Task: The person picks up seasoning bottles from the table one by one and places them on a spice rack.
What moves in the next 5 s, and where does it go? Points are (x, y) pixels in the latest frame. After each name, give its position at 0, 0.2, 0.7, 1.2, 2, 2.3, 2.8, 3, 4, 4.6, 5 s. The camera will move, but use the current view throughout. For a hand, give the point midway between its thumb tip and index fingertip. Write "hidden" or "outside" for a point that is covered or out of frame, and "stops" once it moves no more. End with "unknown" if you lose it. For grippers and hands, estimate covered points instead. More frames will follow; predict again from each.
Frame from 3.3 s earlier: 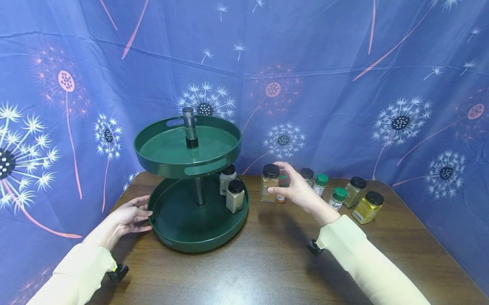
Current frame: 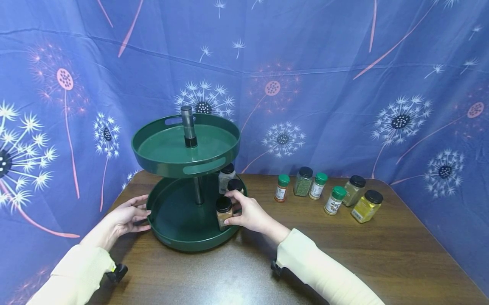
right hand: (228, 210) (228, 210) (236, 205) (251, 195) (255, 201) (253, 204) (250, 206) (249, 206) (250, 205) (251, 201) (251, 197)

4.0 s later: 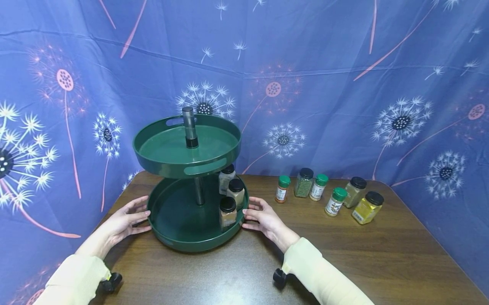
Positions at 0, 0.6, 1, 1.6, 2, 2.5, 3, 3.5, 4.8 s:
right hand: (250, 206) (251, 202) (252, 198) (253, 190) (252, 190) (256, 195) (252, 206) (250, 207) (252, 198)

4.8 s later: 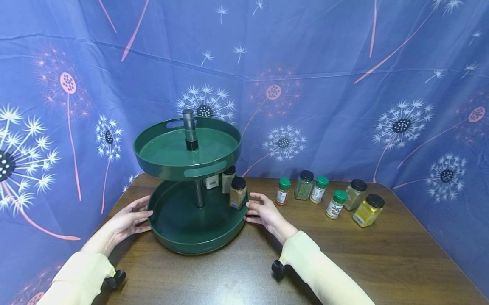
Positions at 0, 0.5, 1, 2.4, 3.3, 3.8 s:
right hand: (253, 200) (253, 196) (252, 193) (252, 190) (263, 190) (279, 184)

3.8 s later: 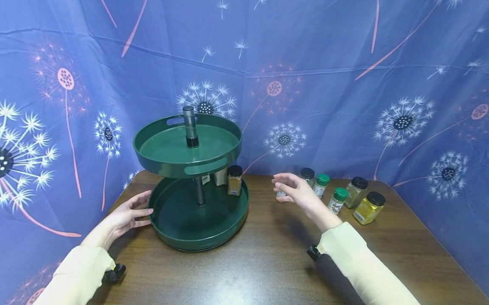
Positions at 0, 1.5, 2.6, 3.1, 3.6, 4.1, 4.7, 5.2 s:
small green-capped bottle of red spice: (282, 191) (282, 191) (282, 189) (283, 189) (284, 188) (284, 185) (279, 180) (271, 176)
right hand: (280, 181) (293, 182) (287, 185) (287, 184) (289, 184) (289, 180) (284, 175) (276, 170)

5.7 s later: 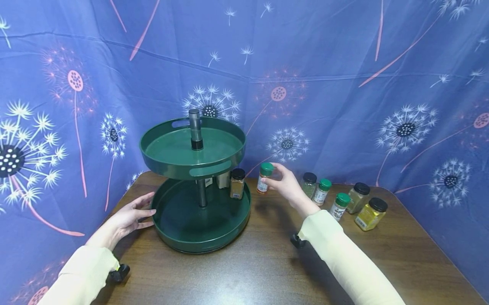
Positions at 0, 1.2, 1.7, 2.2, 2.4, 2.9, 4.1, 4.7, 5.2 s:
small green-capped bottle of red spice: (264, 178) (242, 190) (240, 193) (238, 198) stops
right hand: (268, 173) (246, 184) (242, 189) (240, 194) (240, 194) (241, 195) (269, 184) (294, 181) (315, 183)

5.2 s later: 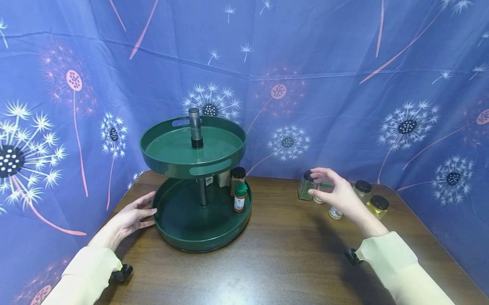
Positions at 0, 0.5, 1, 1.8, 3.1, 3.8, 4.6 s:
green-capped bottle of pale seasoning: (336, 212) (336, 212) (336, 212) (336, 212) (338, 205) (338, 203) (328, 192)
right hand: (316, 181) (341, 184) (356, 191) (353, 199) (348, 201) (348, 199) (337, 188)

